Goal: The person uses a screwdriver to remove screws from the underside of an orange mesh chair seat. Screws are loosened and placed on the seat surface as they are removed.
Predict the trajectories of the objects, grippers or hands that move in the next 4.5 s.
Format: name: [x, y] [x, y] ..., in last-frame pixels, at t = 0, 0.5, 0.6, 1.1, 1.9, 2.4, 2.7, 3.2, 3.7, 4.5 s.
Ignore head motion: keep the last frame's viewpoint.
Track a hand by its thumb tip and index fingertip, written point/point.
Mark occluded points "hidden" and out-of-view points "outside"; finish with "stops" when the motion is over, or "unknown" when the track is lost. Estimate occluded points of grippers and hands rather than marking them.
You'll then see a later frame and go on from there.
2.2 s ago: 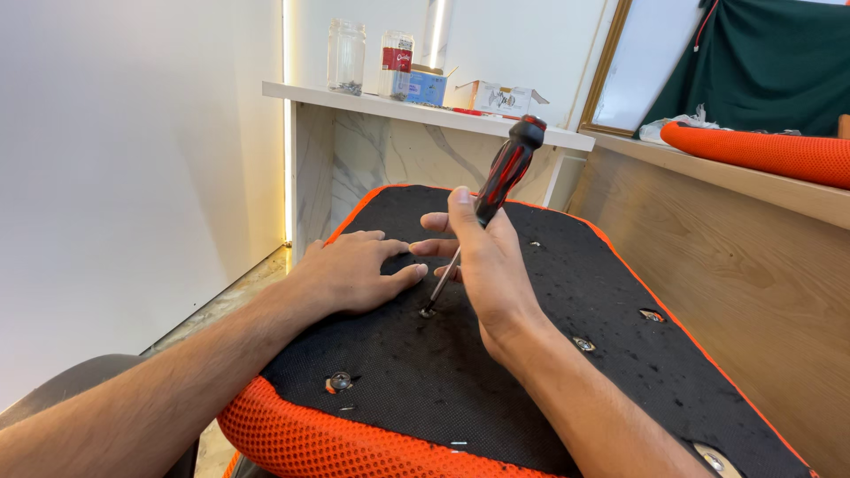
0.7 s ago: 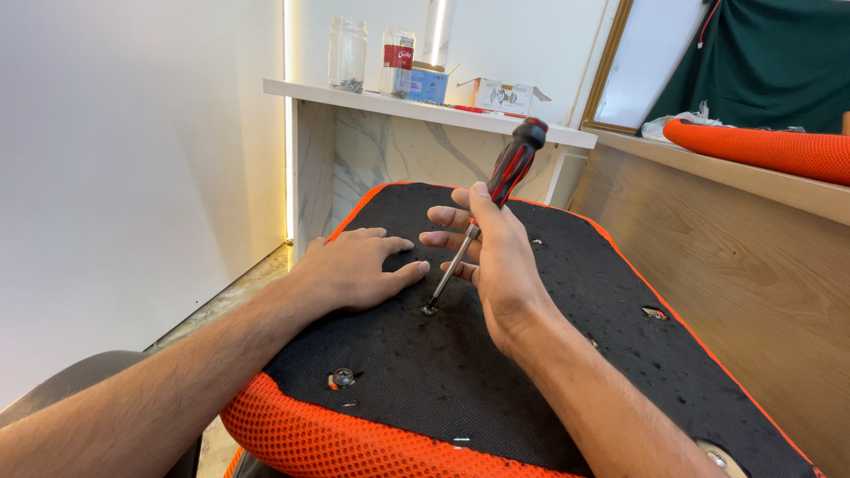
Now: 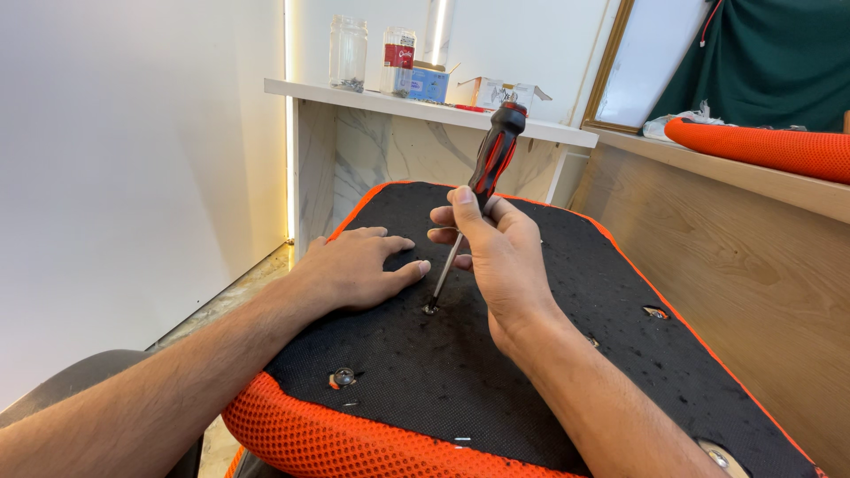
red and black screwdriver: [478, 197] [477, 194] [497, 206] [499, 207] [496, 206] [487, 201] [480, 201] [461, 194] [464, 192] [494, 203]
left hand: [423, 270]/[406, 246] [422, 269]/[406, 243] [422, 269]/[406, 246] [421, 270]/[405, 247] [423, 270]/[406, 246] [423, 270]/[406, 247] [423, 270]/[405, 245] [422, 271]/[406, 244] [423, 270]/[406, 246] [419, 310]/[445, 252]
right hand: [466, 188]/[446, 204] [450, 192]/[456, 203] [462, 195]/[453, 208] [488, 188]/[466, 202] [463, 192]/[453, 206] [463, 188]/[453, 206] [473, 186]/[452, 202] [458, 194]/[447, 203] [447, 197]/[443, 204] [484, 203]/[465, 189]

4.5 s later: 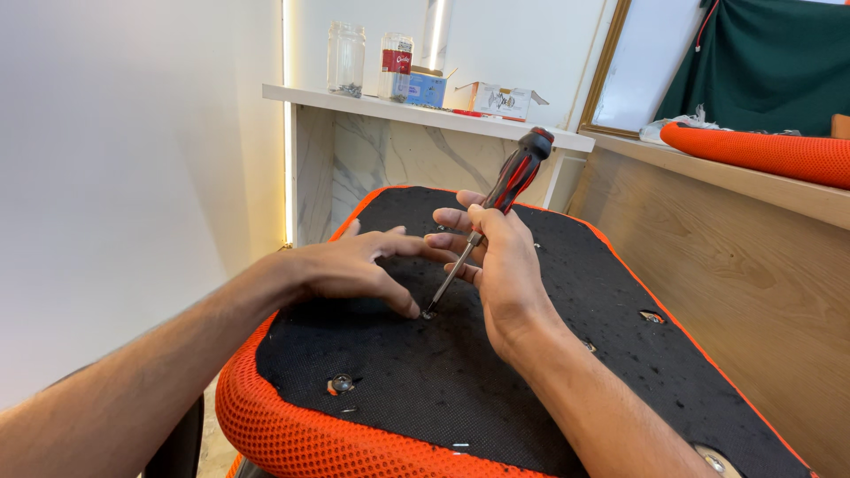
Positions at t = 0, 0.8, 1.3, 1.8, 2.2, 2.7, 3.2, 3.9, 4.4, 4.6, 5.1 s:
red and black screwdriver: [491, 211] [645, 293] [652, 306] [698, 284] [745, 279] [737, 273] [747, 277] [716, 260] [740, 271] [746, 272] [753, 273]
orange mesh chair seat with black underside: [490, 340] [481, 330] [480, 319] stops
small metal screw: [428, 315] [435, 295] stops
left hand: [418, 317]/[443, 259] [405, 300]/[345, 246] [384, 266]/[347, 237] [508, 348]/[496, 311] [620, 438]/[638, 405] [628, 437]/[668, 409] [626, 430]/[662, 401] [629, 430]/[662, 403] [622, 428]/[658, 406] stops
right hand: [482, 211]/[463, 197] [629, 267]/[625, 294] [629, 281]/[621, 310] [702, 260]/[676, 268] [763, 234]/[709, 252] [746, 225]/[700, 244] [770, 224]/[718, 244] [779, 210]/[696, 235] [815, 209]/[740, 250] [818, 204]/[753, 259] [828, 202]/[754, 268]

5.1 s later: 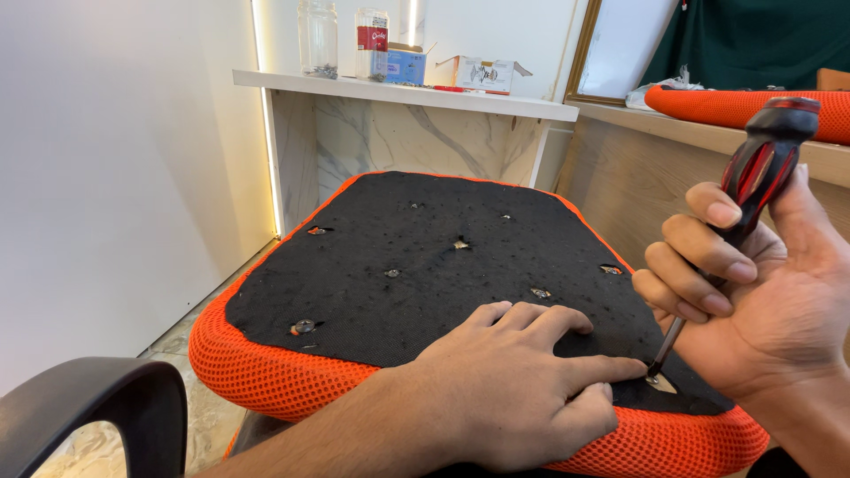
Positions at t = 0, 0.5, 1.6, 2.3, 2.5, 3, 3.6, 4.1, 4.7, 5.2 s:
red and black screwdriver: [730, 232] [682, 225] [676, 224] [649, 231] [655, 229] [683, 226] [711, 234] [654, 238] [658, 232] [659, 233]
orange mesh chair seat with black underside: [454, 295] [452, 295] [450, 299] [448, 303] [447, 305] stops
small metal screw: [651, 378] hidden hidden hidden hidden [633, 356] [632, 359] hidden hidden [630, 357]
left hand: [601, 402]/[635, 372] [660, 395]/[626, 359] [643, 375]/[614, 360] [633, 375]/[604, 359] [633, 374]/[602, 356] [627, 371]/[605, 356] [622, 373]/[603, 362] [621, 376]/[596, 363] [630, 390]/[585, 368] [633, 441]/[594, 362]
right hand: [808, 151]/[730, 226] [703, 181]/[658, 189] [704, 177]/[648, 193] [652, 197]/[616, 213] [673, 204]/[625, 217] [721, 118]/[680, 132] outside/[718, 157] [768, 135]/[642, 216] [738, 174]/[636, 203] [724, 183]/[642, 204]

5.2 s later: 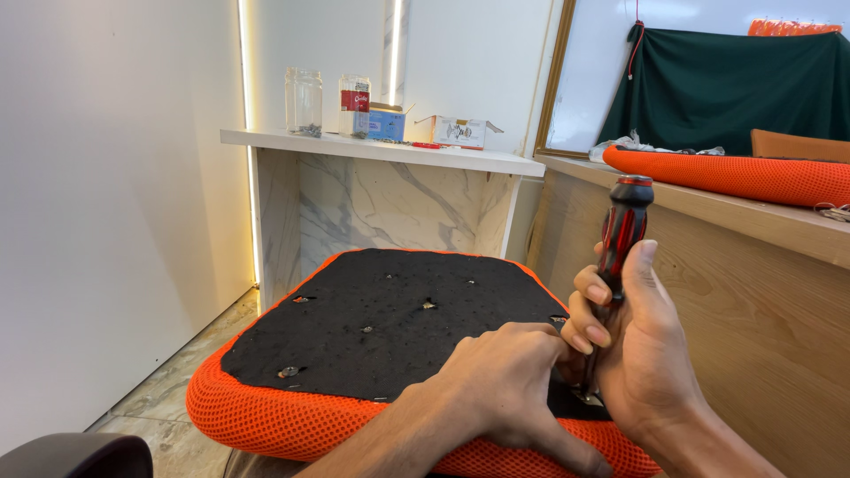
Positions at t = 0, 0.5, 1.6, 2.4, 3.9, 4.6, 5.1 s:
red and black screwdriver: [611, 279] [608, 276] [606, 279] [604, 275] [592, 274] [593, 268] [584, 269]
orange mesh chair seat with black underside: [426, 351] [422, 347] [423, 344] [416, 339] stops
small metal screw: [584, 394] [577, 387] [575, 396] [571, 393] hidden [564, 388] [558, 386]
left hand: [593, 474]/[562, 398] [588, 471]/[558, 388] [584, 455]/[555, 397] [579, 442]/[553, 391] [563, 396]/[547, 382] [536, 390]/[532, 359] [527, 388]/[524, 359]
right hand: [661, 238]/[597, 252] [647, 241]/[598, 258] [647, 244]/[592, 257] [641, 241]/[583, 249] [640, 227]/[575, 248] [628, 238]/[580, 253] [623, 231]/[559, 251]

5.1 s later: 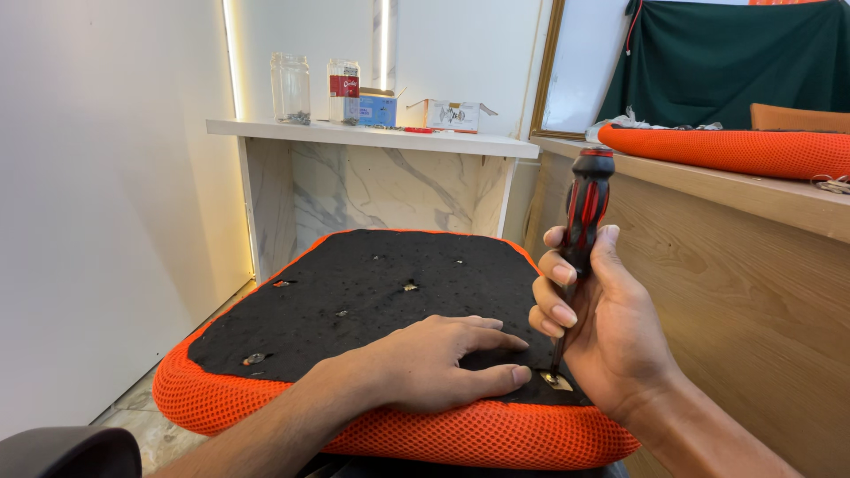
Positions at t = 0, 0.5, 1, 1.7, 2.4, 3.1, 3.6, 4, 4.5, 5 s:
red and black screwdriver: [575, 256] [572, 258] [569, 254] [553, 249] [546, 249] [546, 247] [556, 246] [553, 245] [557, 245] [542, 246]
left hand: [519, 381]/[518, 351] [512, 376]/[513, 351] [511, 371]/[514, 348] stops
right hand: [615, 215]/[550, 239] [608, 226]/[555, 240] [614, 228]/[547, 248] [578, 222]/[553, 262] [569, 231]/[547, 262] [584, 215]/[533, 266] [588, 223]/[527, 244] [598, 229]/[535, 248] [586, 228]/[536, 253] [591, 222]/[546, 250]

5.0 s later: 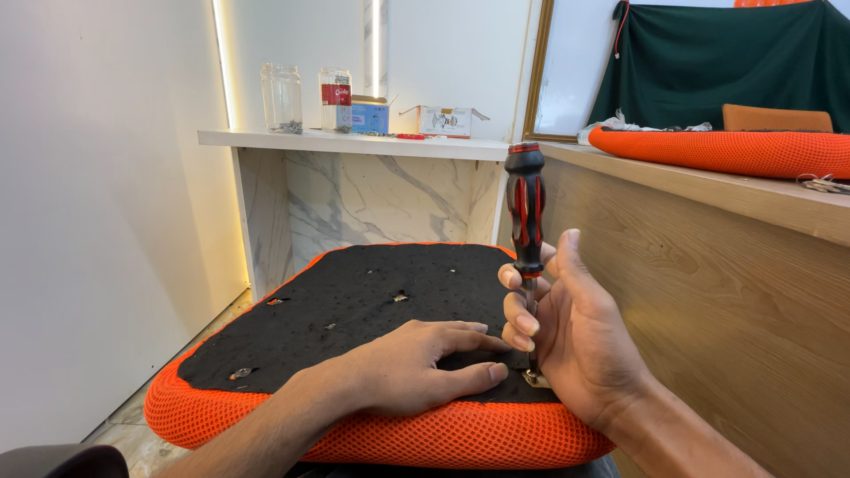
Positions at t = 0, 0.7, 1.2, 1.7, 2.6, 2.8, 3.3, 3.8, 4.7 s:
right hand: [575, 228]/[533, 256] [576, 238]/[519, 263] [567, 230]/[520, 245] [584, 232]/[521, 251] [560, 236]/[510, 257] [570, 230]/[536, 265] [568, 232]/[512, 249] [556, 229]/[535, 266] [562, 229]/[542, 269]

